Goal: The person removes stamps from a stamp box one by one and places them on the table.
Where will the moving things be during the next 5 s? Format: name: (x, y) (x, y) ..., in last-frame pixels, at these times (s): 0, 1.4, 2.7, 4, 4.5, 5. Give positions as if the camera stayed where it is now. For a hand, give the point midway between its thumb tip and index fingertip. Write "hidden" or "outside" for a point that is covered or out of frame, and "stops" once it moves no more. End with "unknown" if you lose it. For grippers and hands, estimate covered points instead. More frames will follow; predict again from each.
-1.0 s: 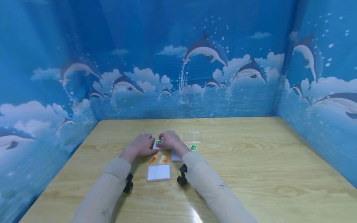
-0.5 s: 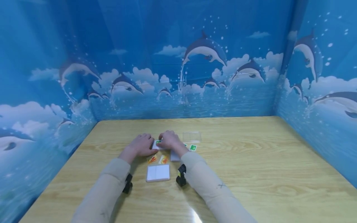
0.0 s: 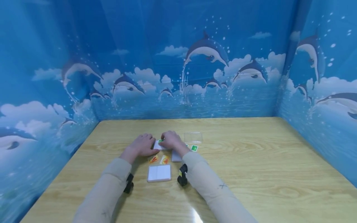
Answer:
green postage stamp: (161, 141) (169, 135) (163, 137) stops
left hand: (156, 146) (156, 147) (156, 148) (160, 139) (172, 135) (184, 134)
right hand: (159, 142) (170, 134) (166, 137) (183, 133) (191, 132) (199, 132)

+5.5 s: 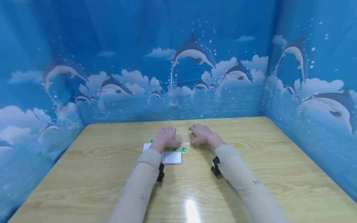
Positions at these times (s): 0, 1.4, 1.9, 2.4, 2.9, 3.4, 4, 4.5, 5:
clear plastic stamp box lid: (184, 139) (183, 137) (181, 133) (177, 132) (173, 132) (168, 134) (161, 138) (157, 140) (154, 143)
left hand: (177, 137) (177, 138) (176, 134) (171, 133) (167, 135) (163, 136) (156, 139) (152, 141) (150, 144)
right hand: (189, 135) (186, 135) (183, 133) (179, 132) (174, 133) (171, 134) (164, 138) (161, 140) (157, 143)

